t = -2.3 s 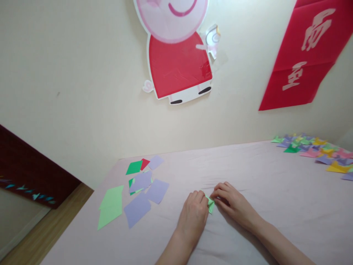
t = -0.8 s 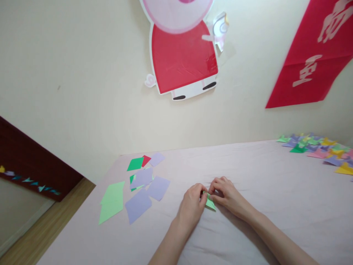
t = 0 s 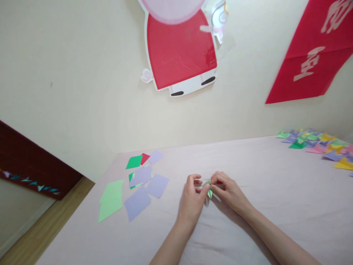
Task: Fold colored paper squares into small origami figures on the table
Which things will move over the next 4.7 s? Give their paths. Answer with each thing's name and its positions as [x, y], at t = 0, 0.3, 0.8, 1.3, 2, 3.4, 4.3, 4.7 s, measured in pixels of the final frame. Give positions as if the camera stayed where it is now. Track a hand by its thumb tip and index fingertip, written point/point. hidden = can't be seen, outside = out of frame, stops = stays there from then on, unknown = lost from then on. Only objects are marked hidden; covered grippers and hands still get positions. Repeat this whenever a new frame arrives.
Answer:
light green origami paper: [210, 191] [207, 183] [210, 190] [211, 189] [207, 186] [204, 191] [206, 192] [206, 193]
left hand: [207, 185]/[202, 179] [212, 187]/[207, 176] [212, 194]/[204, 177] [214, 192]/[215, 188] [207, 184]/[208, 188] [205, 187]/[208, 188] [217, 215]/[208, 193] [213, 215]/[200, 193]
right hand: [209, 183]/[214, 189] [211, 183]/[213, 186] [212, 186]/[208, 186] [214, 186]/[209, 189] [211, 183]/[212, 186] [208, 183]/[210, 189] [213, 186]/[206, 176] [215, 186]/[207, 176]

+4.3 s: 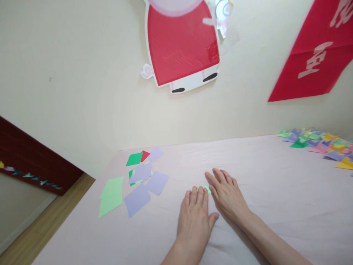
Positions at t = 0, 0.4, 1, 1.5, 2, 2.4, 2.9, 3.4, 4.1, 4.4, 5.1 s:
left hand: [216, 212]/[207, 190] [212, 213]/[199, 191] [210, 194]/[208, 186] [206, 192]/[206, 190] [210, 194]/[206, 190] [206, 191]/[205, 193] [204, 187]/[205, 192] [206, 190]/[205, 184] [203, 192]/[205, 192] [203, 191]/[204, 193] [206, 198]/[207, 197]
right hand: [213, 184]/[206, 174] [214, 184]/[206, 174] [214, 184]/[207, 174] [213, 188]/[208, 189] [213, 187]/[215, 192] [210, 188]/[211, 193] [210, 186]/[211, 190] [211, 186]/[210, 189] [210, 190]/[209, 192] [208, 189]/[209, 193] [211, 192]/[207, 196]

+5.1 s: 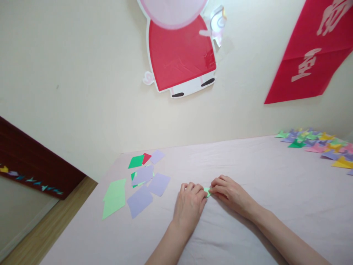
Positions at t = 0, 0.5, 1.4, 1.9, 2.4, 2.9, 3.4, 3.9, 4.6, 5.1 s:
light green origami paper: [207, 192] [210, 191] [206, 183] [203, 182] [206, 187] [206, 188] [206, 188] [205, 188] stops
left hand: [207, 198]/[208, 197] [207, 193]/[206, 194] [200, 184]/[202, 189] [204, 185]/[206, 187] [207, 186]/[207, 191] [208, 186]/[207, 191] [207, 187]/[206, 192] [206, 186]/[204, 192] [204, 186]/[203, 191] [202, 185]/[202, 187]
right hand: [212, 192]/[208, 196] [211, 190]/[210, 193] [208, 184]/[212, 190] [207, 184]/[207, 188] [207, 183]/[208, 187] [208, 181]/[208, 179] [206, 185]/[207, 187] [207, 183]/[208, 186] [206, 184]/[207, 187] [207, 183]/[211, 190]

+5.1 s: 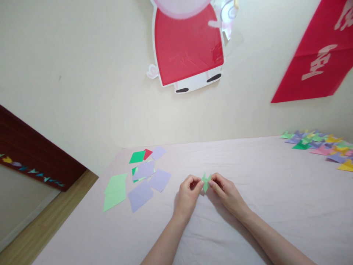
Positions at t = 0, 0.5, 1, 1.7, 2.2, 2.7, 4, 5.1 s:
left hand: [203, 182]/[203, 185] [205, 183]/[204, 185] [206, 182]/[204, 186] [205, 181]/[204, 184] [206, 184]/[206, 190] [209, 184]/[206, 195] [208, 184]/[209, 189] [206, 183]/[207, 183]

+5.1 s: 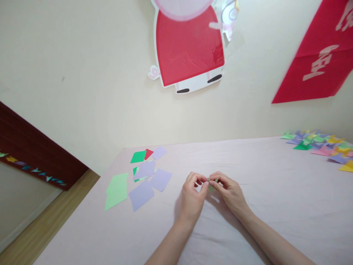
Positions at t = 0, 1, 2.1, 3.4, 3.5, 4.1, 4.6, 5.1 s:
light green origami paper: [212, 185] [215, 185] [217, 181] [205, 183] [205, 184] [208, 184] [206, 179] [207, 180]
left hand: [206, 183]/[208, 183] [208, 179]/[207, 187] [207, 184]/[208, 188] [201, 179]/[198, 186] [201, 180]/[199, 187] [208, 183]/[204, 188] [207, 182]/[204, 183] [205, 183]/[197, 181]
right hand: [210, 181]/[209, 184] [210, 184]/[208, 186] [210, 182]/[211, 185] [209, 184]/[206, 184] [208, 184]/[206, 185] [209, 181]/[215, 179] [210, 183]/[211, 183] [208, 183]/[214, 180]

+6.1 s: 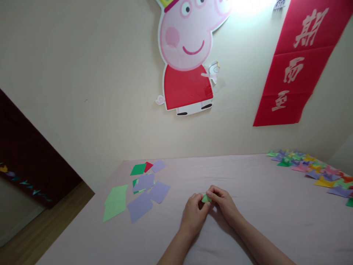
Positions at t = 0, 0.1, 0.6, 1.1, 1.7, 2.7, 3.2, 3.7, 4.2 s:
light green origami paper: [205, 199] [206, 198] [204, 191] [204, 189] [206, 190] [252, 172] [290, 166] stops
left hand: [209, 203]/[207, 208] [209, 202]/[208, 206] [206, 197]/[205, 203] [204, 195]/[208, 203] [208, 200]/[212, 196] [208, 198]/[211, 200] [208, 200]/[211, 203] [207, 201]/[211, 204] [207, 204]/[212, 204]
right hand: [206, 192]/[210, 201] [206, 192]/[210, 200] [210, 187]/[211, 194] [207, 188]/[208, 194] [210, 198]/[208, 200] [256, 174]/[256, 176] [298, 164]/[301, 168] [292, 158]/[295, 164] [256, 181]/[253, 177]

